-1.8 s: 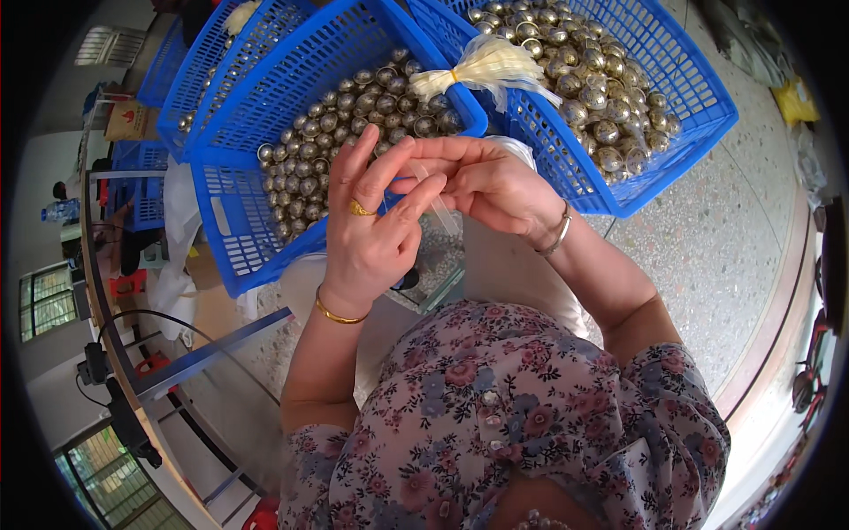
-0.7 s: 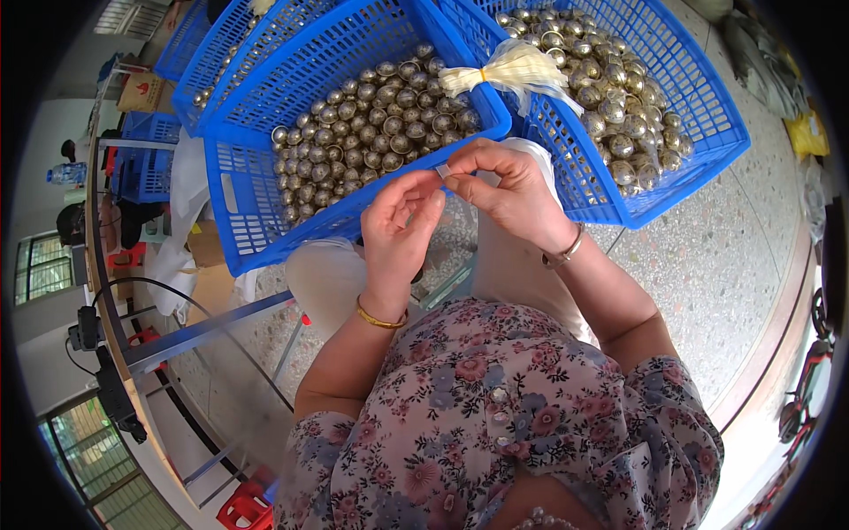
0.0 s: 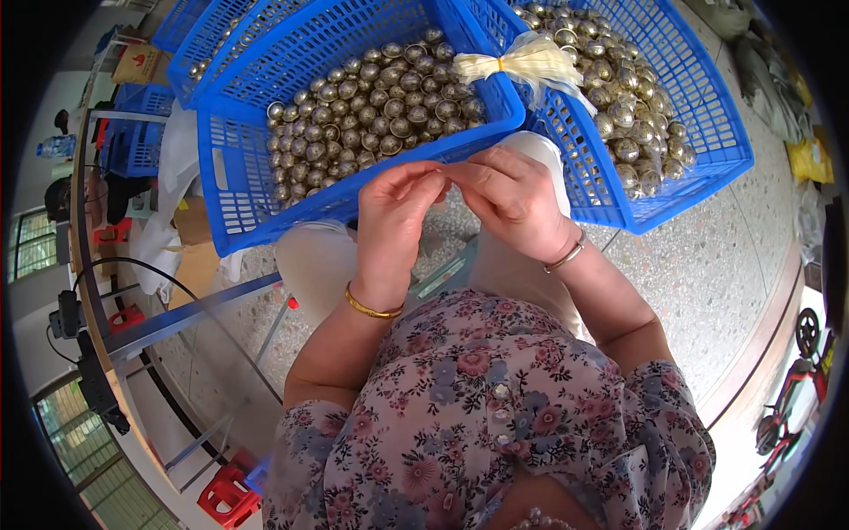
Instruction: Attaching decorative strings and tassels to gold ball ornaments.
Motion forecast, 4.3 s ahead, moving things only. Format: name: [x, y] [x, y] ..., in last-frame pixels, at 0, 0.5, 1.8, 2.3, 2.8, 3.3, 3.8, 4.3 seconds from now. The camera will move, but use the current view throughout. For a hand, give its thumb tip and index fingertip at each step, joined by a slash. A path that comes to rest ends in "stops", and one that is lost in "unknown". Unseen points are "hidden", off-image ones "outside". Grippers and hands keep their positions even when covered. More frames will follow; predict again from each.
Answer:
sheer cream ribbon: [442, 170] [434, 166] [432, 178] [425, 174] [418, 170] [417, 197] [423, 210] [424, 207]
perforated gold ball ornament: hidden hidden hidden hidden [320, 119] [394, 184] [401, 199] [402, 195]
left hand: [436, 178]/[440, 168] [422, 169]/[433, 166] [314, 133]/[315, 126] [329, 156]/[313, 156] [328, 131]/[315, 109] [407, 208]/[384, 165] [407, 218]/[402, 187] [405, 214]/[404, 186]
right hand: [469, 183]/[454, 170] [466, 195]/[444, 172] [444, 177]/[441, 176] [444, 186]/[440, 177] [434, 168]/[431, 169] [432, 203]/[426, 203] [430, 215]/[427, 218] [428, 211]/[427, 212]

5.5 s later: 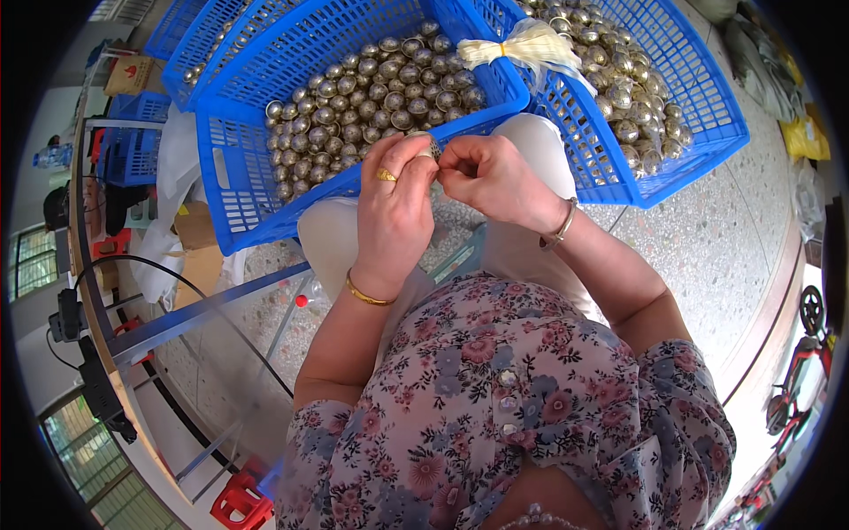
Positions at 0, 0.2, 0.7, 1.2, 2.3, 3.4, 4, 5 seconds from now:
sheer cream ribbon: [438, 167] [426, 169] [421, 136] [444, 160] [435, 143] [452, 163] [445, 155] [430, 171]
perforated gold ball ornament: [424, 154] [421, 152] [421, 171] [455, 190] [442, 211] [451, 200] [432, 205] [445, 209]
left hand: [427, 171]/[431, 166] [418, 159]/[417, 158] [424, 155]/[419, 134] [444, 170]/[444, 160] [434, 160]/[437, 164] [449, 178]/[446, 174] [438, 163]/[445, 166] [424, 146]/[437, 151]
right hand: [446, 178]/[448, 181] [437, 173]/[440, 173] [428, 147]/[418, 147] [437, 133]/[425, 134] [454, 162]/[437, 131] [451, 147]/[447, 137] [458, 145]/[450, 136] [444, 176]/[441, 170]

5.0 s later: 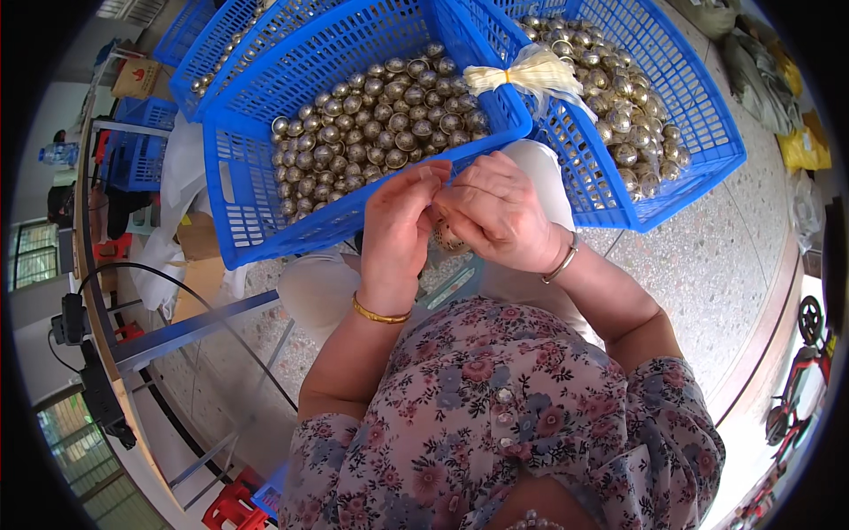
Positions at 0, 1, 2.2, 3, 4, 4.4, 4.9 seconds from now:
sheer cream ribbon: [436, 199] [443, 208] [443, 182] [438, 185] [472, 195] [523, 240] [648, 76]
perforated gold ball ornament: [450, 236] [466, 213] [454, 214] [465, 197] hidden hidden [649, 110]
left hand: [431, 174]/[443, 180] [450, 199]/[451, 188] [436, 188]/[434, 178] [422, 183]/[417, 183] [460, 205]/[453, 202] [512, 261]/[495, 257] [422, 191]/[428, 203]
right hand: [450, 205]/[447, 199] [458, 210]/[447, 158] [455, 187]/[453, 189] [463, 189]/[457, 186] [497, 196]/[496, 191] [556, 234]/[556, 231] [656, 84]/[647, 85]

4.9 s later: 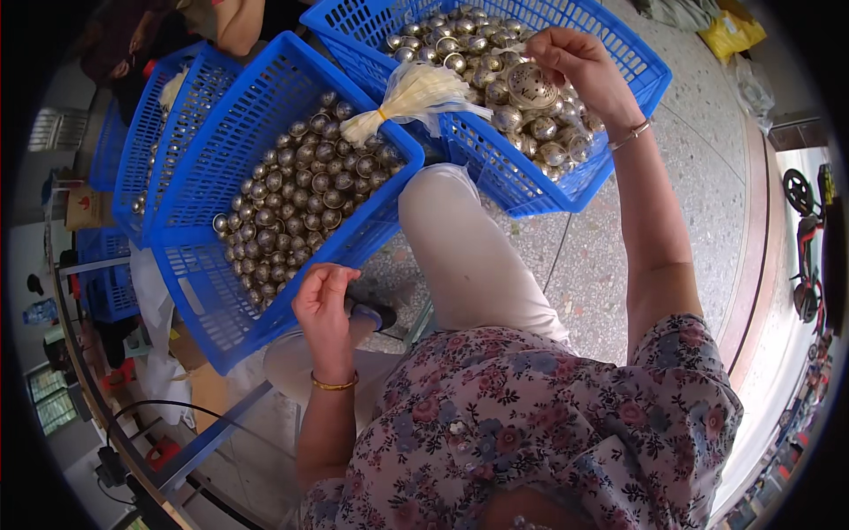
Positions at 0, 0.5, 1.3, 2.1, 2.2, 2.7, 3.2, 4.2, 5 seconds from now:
left hand: [338, 268]/[349, 275] [371, 216]/[373, 218] [455, 106]/[455, 97] [440, 95]/[439, 91] [436, 90]/[436, 89] [424, 82]/[426, 84] [432, 80]/[431, 62] [419, 75]/[417, 79] [391, 119]/[394, 101]
right hand: [528, 53]/[521, 59] [495, 96]/[487, 88] [485, 97]/[479, 105] [466, 103]/[465, 104] [467, 109]/[465, 110] [490, 94]/[485, 85] [468, 92]/[468, 99] [469, 106]/[471, 97] [507, 30]/[498, 30]

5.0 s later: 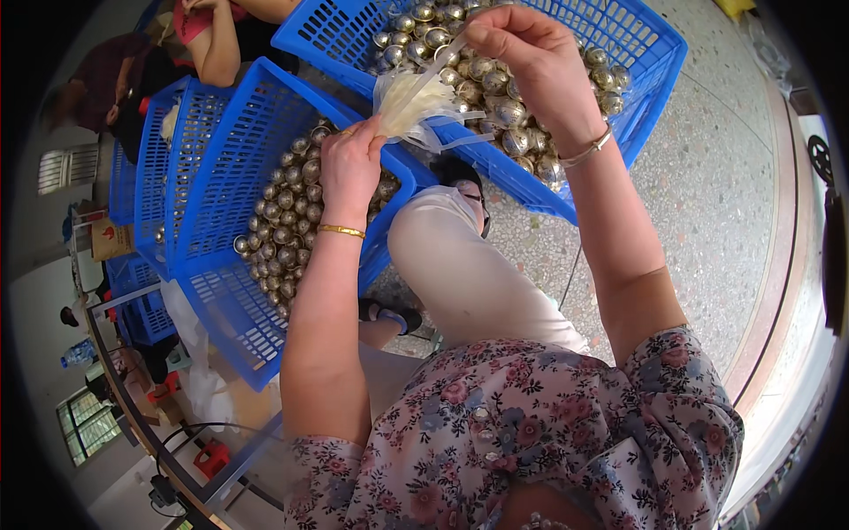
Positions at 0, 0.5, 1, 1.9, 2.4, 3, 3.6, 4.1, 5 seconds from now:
sheer cream ribbon: [444, 60] [389, 195] [332, 282] [351, 296] [356, 296] [351, 288] [339, 290] [361, 277] [346, 290]
left hand: [380, 138]/[379, 119] [354, 144]/[344, 115] [347, 284]/[332, 254] [349, 298]/[344, 292] [344, 297]/[349, 287] [330, 291]/[336, 282] [332, 295]/[331, 294] [323, 266]/[317, 259] [331, 271]/[322, 256]
right hand: [476, 31]/[467, 32] [402, 185]/[396, 182] [334, 279]/[332, 277] [360, 297]/[358, 294] [368, 289]/[350, 292] [392, 286]/[372, 288] [346, 292]/[345, 289] [368, 274]/[365, 272] [369, 279]/[361, 279]

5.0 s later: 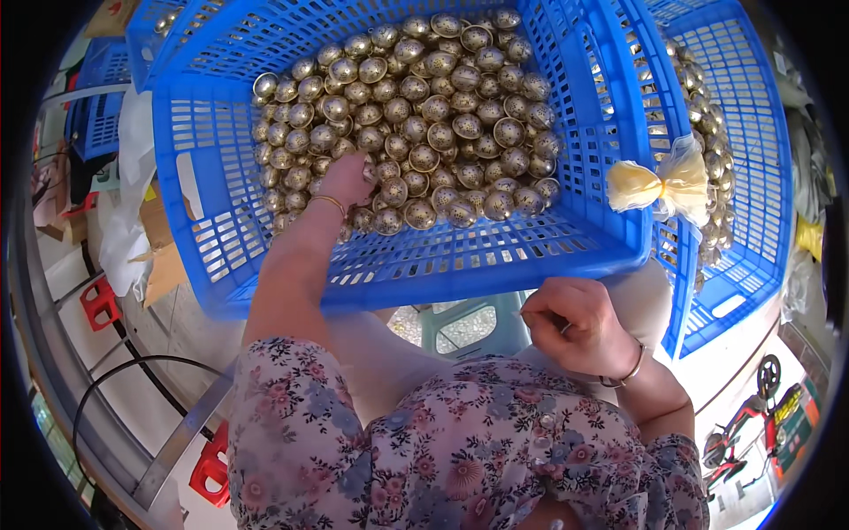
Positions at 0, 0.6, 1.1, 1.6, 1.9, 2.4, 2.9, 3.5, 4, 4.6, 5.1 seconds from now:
sheer cream ribbon: [535, 341] [540, 367] [549, 391] [552, 382] [552, 385] [542, 380] [540, 377] [563, 386] [540, 370] [606, 365] [586, 367]
perforated gold ball ornament: [369, 172] [495, 328] [527, 410] [533, 399] [533, 396] [527, 384] [525, 394] [539, 395] [535, 389] [526, 406] [521, 400]
left hand: [369, 186]/[366, 161] [513, 351]/[502, 297] [537, 404]/[549, 404] [536, 397]/[552, 402] [535, 395]/[553, 398] [530, 390]/[547, 388] [533, 381]/[540, 371] [560, 391]/[574, 358] [543, 372]/[544, 356] [493, 336]/[499, 330] [495, 326]/[498, 323]
right hand: [536, 318]/[532, 316] [547, 373]/[540, 369] [559, 389]/[551, 390] [558, 383]/[550, 381] [557, 388]/[550, 385] [552, 382]/[546, 380] [537, 388]/[543, 373] [558, 383]/[562, 377] [555, 382]/[546, 376] [655, 425]/[669, 420] [686, 399]/[686, 401]

